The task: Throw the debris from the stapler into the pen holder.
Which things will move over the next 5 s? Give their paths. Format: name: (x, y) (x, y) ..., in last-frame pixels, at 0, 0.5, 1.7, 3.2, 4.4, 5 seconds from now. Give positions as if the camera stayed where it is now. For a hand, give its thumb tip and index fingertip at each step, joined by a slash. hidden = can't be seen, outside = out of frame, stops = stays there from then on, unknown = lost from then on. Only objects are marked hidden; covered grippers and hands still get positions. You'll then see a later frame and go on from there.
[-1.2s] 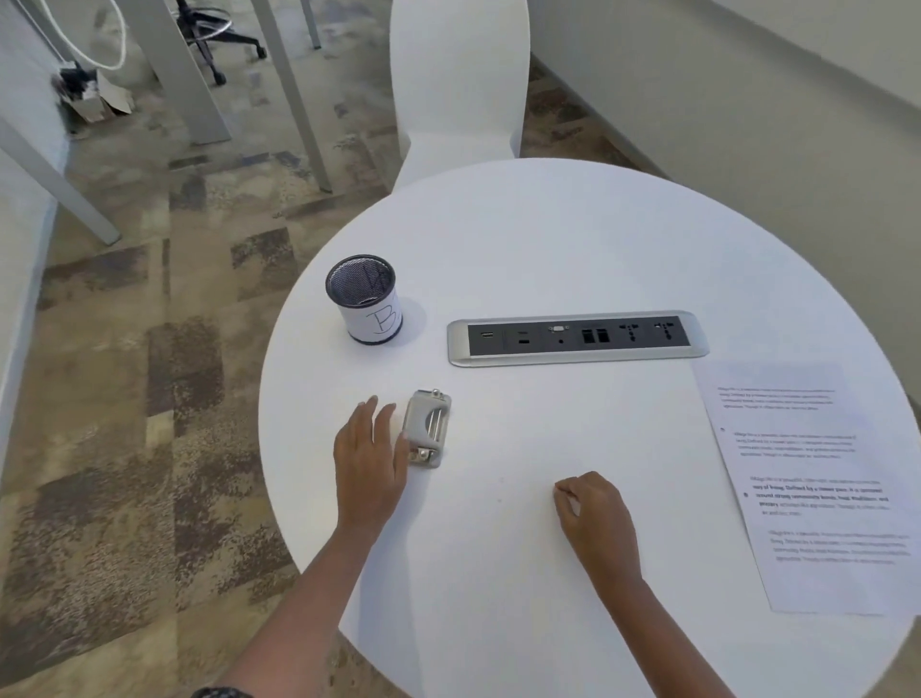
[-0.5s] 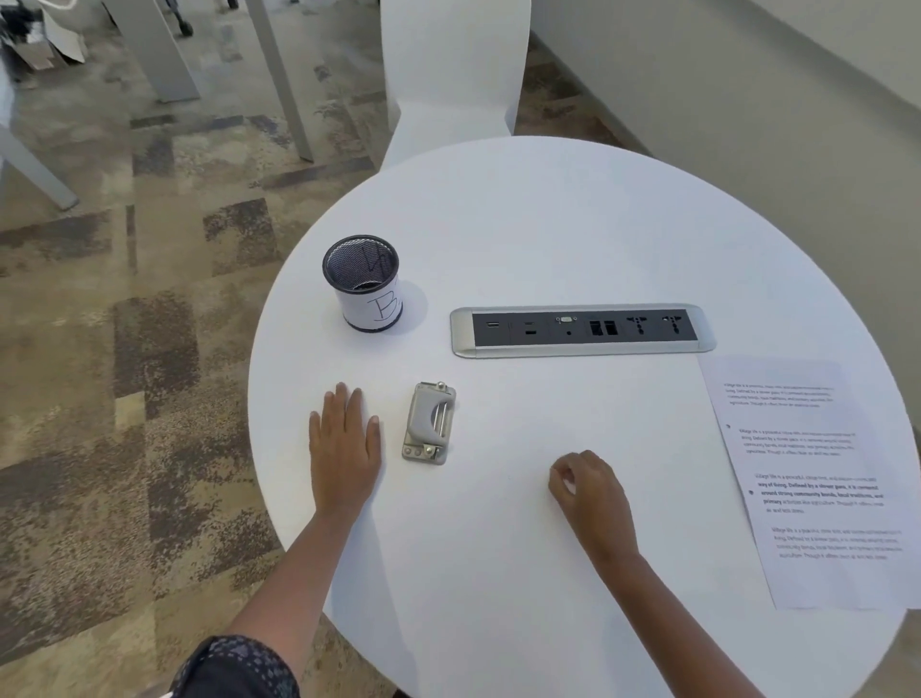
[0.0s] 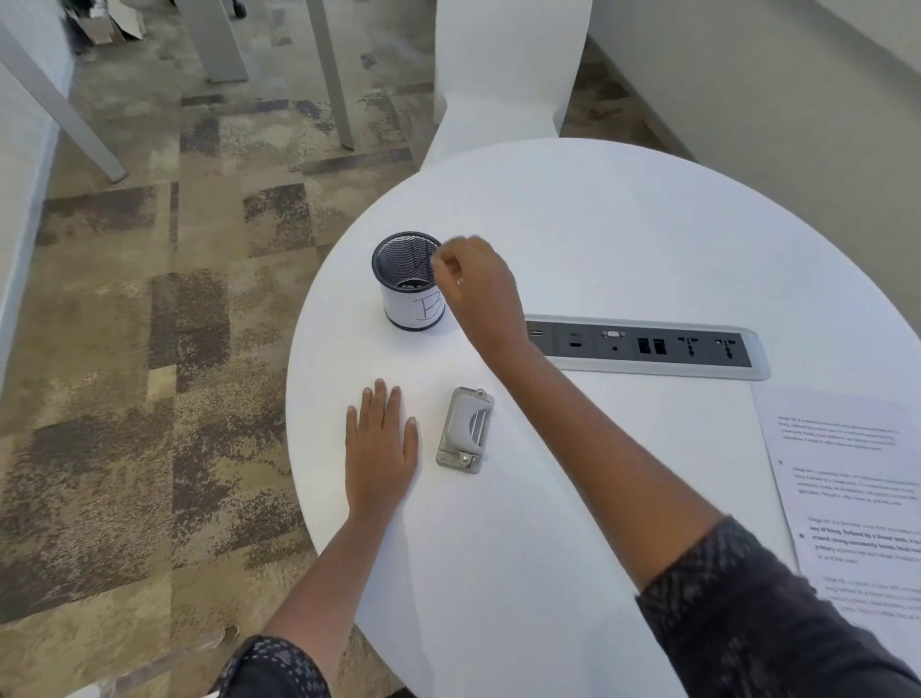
tiny paper scrap: hidden hidden hidden (539, 516) (574, 450) (461, 272)
right hand: (442, 259)/(440, 264) (480, 282)/(471, 286) (547, 538)/(548, 537) (553, 512)/(559, 547) (574, 447)/(573, 451) (457, 275)/(458, 283)

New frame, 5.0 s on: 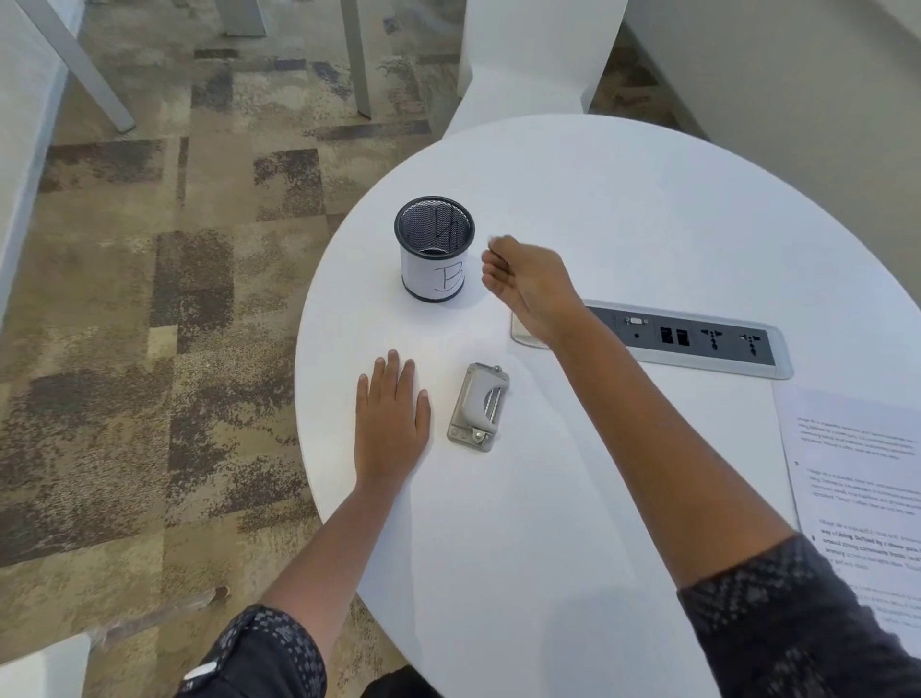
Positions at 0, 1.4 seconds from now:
tiny paper scrap: (492, 239) (454, 216)
right hand: (487, 242)/(489, 250) (473, 227)/(454, 224)

